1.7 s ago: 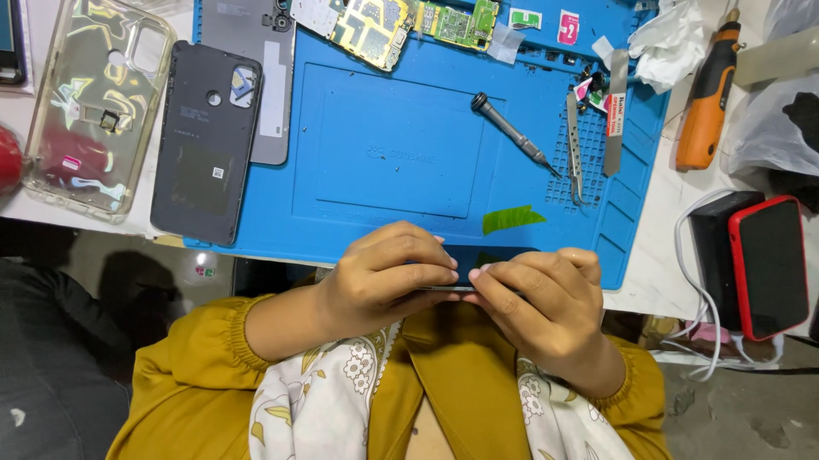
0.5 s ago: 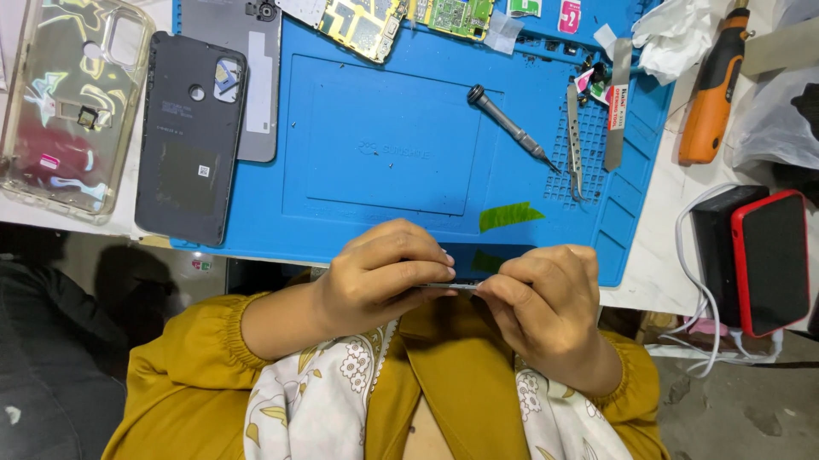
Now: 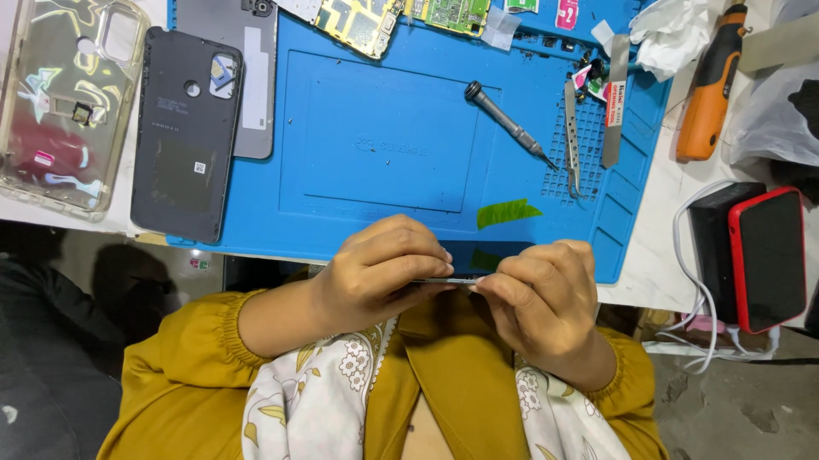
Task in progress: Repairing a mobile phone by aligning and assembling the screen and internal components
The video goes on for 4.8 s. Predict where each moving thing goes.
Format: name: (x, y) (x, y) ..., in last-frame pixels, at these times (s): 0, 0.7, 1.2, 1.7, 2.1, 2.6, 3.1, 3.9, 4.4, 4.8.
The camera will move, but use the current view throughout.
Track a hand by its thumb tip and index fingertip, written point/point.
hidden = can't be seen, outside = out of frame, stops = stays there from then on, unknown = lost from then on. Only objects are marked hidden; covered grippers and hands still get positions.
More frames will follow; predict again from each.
smartphone with black screen and exposed back: (465, 262) (464, 259) (457, 262) (459, 263) (459, 264) (457, 264) (460, 262) (466, 264) (478, 261) (487, 265)
left hand: (458, 278)/(449, 275) (457, 266)/(446, 262) (452, 281)/(445, 277) (453, 284)/(445, 279) (453, 288)/(445, 283) (454, 294)/(451, 281) (457, 291)/(450, 286) (462, 293)/(447, 291) (472, 282)/(486, 271) (520, 270)/(527, 276)
right hand: (487, 266)/(487, 284) (473, 264)/(477, 250) (491, 282)/(486, 291) (487, 286)/(495, 296) (487, 287)/(496, 299) (482, 286)/(480, 280) (488, 301)/(498, 276) (524, 296)/(542, 289) (539, 289)/(553, 278) (557, 291)/(560, 280)

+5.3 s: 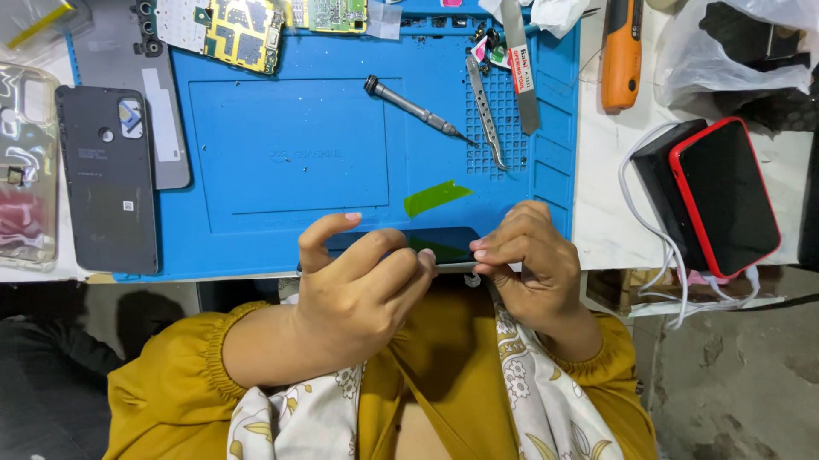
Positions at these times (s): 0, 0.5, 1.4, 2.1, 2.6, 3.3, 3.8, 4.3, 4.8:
smartphone with black screen and exposed back: (394, 252) (386, 268) (373, 263) (344, 262) (330, 268) (356, 264) (364, 262) (432, 51) (412, 70)
left hand: (422, 243)/(420, 271) (389, 263)/(380, 262) (357, 273)/(351, 265) (321, 271)/(319, 265) (311, 304)/(293, 280) (296, 274)/(314, 269) (327, 219)/(328, 222) outside (390, 20)/outside
right hand: (476, 261)/(480, 262) (439, 264)/(441, 250) (395, 267)/(403, 263) (367, 267)/(374, 264) (368, 283)/(379, 272) (391, 273)/(388, 269) (550, 213)/(541, 231) (466, 24)/(402, 96) (430, 63)/(392, 114)

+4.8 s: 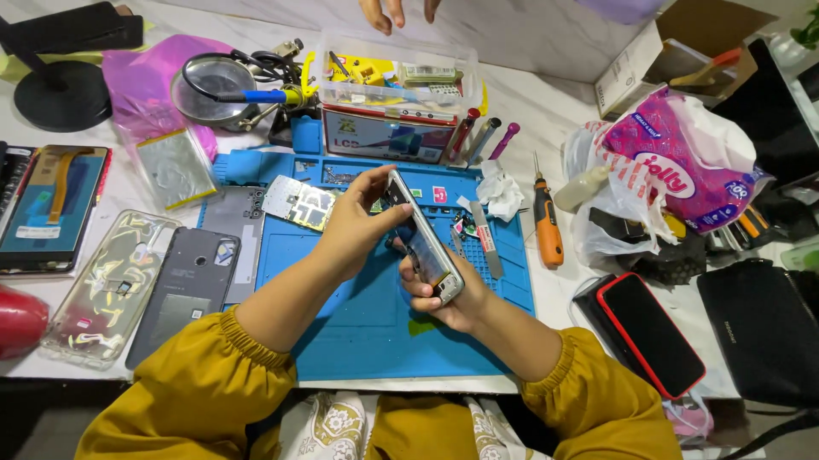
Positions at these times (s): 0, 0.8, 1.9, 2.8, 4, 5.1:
smartphone with black screen and exposed back: (421, 236) (421, 239) (430, 242) (431, 250) (423, 248) (399, 214)
left hand: (410, 210)/(394, 168) (411, 212)/(394, 167) (422, 253)/(422, 167) (421, 265)/(422, 180) (407, 208)/(411, 177) (359, 168)/(361, 137)
right hand: (432, 233)/(407, 262) (433, 235)/(409, 264) (448, 263)/(441, 215) (437, 288)/(441, 223) (427, 236)/(430, 243) (411, 276)/(413, 245)

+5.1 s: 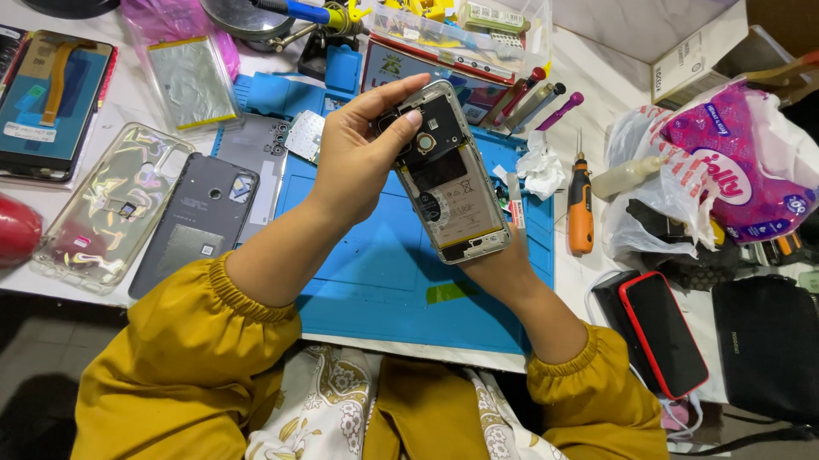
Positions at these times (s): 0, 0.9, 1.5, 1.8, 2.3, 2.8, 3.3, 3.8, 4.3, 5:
smartphone with black screen and exposed back: (444, 175) (456, 168) (472, 169) (473, 170) (477, 177) (481, 198) (478, 197) (440, 302) (428, 316) (423, 316)
left hand: (418, 116)/(425, 78) (399, 98)/(440, 85) (443, 172)/(458, 81) (436, 174)/(460, 81) (441, 158)/(453, 77) (462, 169)/(444, 115) (425, 181)/(448, 108) (416, 299)/(415, 288) (401, 323)/(398, 310) (413, 324)/(413, 325)
right hand: (439, 243)/(447, 211) (460, 237)/(455, 224) (477, 240)/(463, 219) (479, 242)/(462, 224) (504, 224)/(471, 221) (510, 236)/(496, 288) (513, 246)/(503, 207) (483, 321)/(479, 303) (461, 325)/(467, 316) (470, 341)/(472, 335)

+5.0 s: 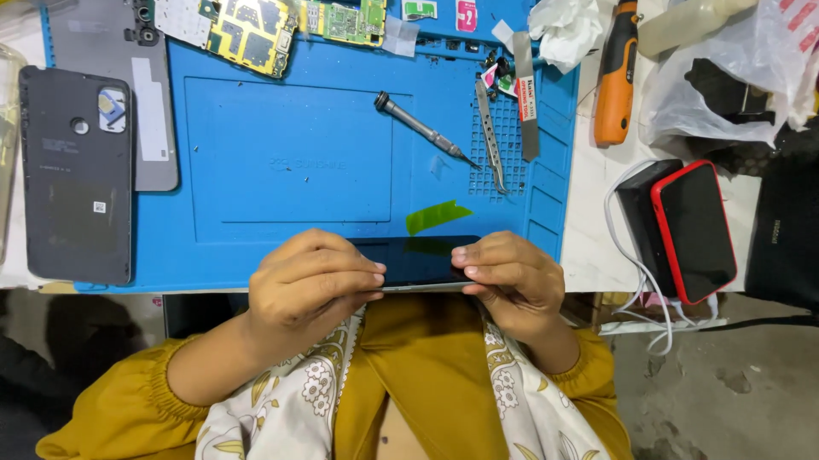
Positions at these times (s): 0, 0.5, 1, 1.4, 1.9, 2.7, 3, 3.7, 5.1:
smartphone with black screen and exposed back: (398, 263) (411, 262) (412, 263) (409, 263) (421, 263) (424, 254) (429, 259) (438, 265) (428, 276)
left hand: (384, 280)/(384, 284) (382, 279)/(382, 278) (434, 281)/(425, 280) (436, 283)/(422, 284) (462, 272)/(463, 288) (477, 259)/(457, 299) (482, 270)/(468, 293) (494, 280)/(478, 308) (371, 276)/(363, 267)
right hand: (460, 284)/(463, 277) (461, 293)/(479, 261) (484, 292)/(490, 277) (483, 290)/(491, 282) (487, 307)/(503, 278) (492, 286)/(492, 284) (487, 301)/(508, 262) (512, 291)/(513, 287) (515, 282)/(510, 272)

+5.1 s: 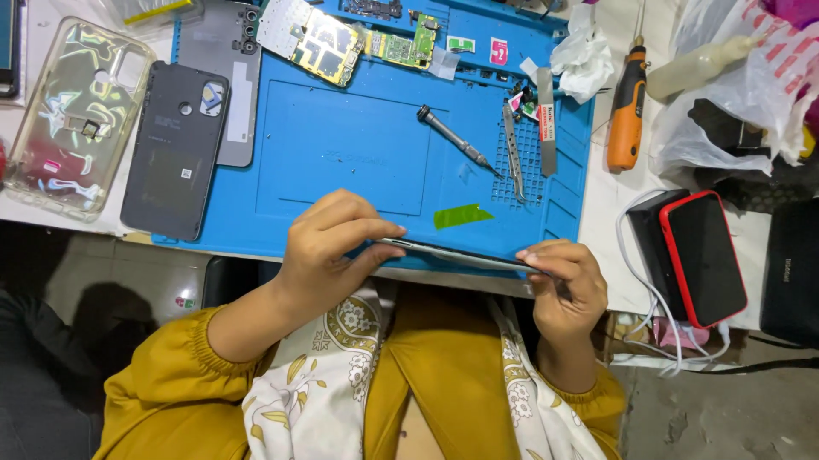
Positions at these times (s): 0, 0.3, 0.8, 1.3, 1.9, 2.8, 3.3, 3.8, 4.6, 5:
smartphone with black screen and exposed back: (454, 254) (438, 249) (414, 252) (421, 251) (421, 251) (426, 248) (433, 249) (436, 250) (443, 248) (446, 246)
left hand: (407, 244)/(402, 235) (392, 255)/(387, 249) (392, 266)/(381, 258) (393, 275)/(386, 264) (393, 275)/(385, 262) (416, 265)/(411, 260) (425, 276)/(426, 254) (444, 273)/(432, 266) (470, 263)/(459, 255) (462, 246)/(457, 268)
right hand: (532, 271)/(527, 264) (509, 263)/(513, 245) (402, 263)/(407, 259) (404, 268)/(405, 263) (408, 282)/(419, 253) (431, 257)/(430, 267) (453, 268)/(458, 258) (455, 268)/(460, 265) (476, 267)/(478, 260) (483, 265)/(476, 267)

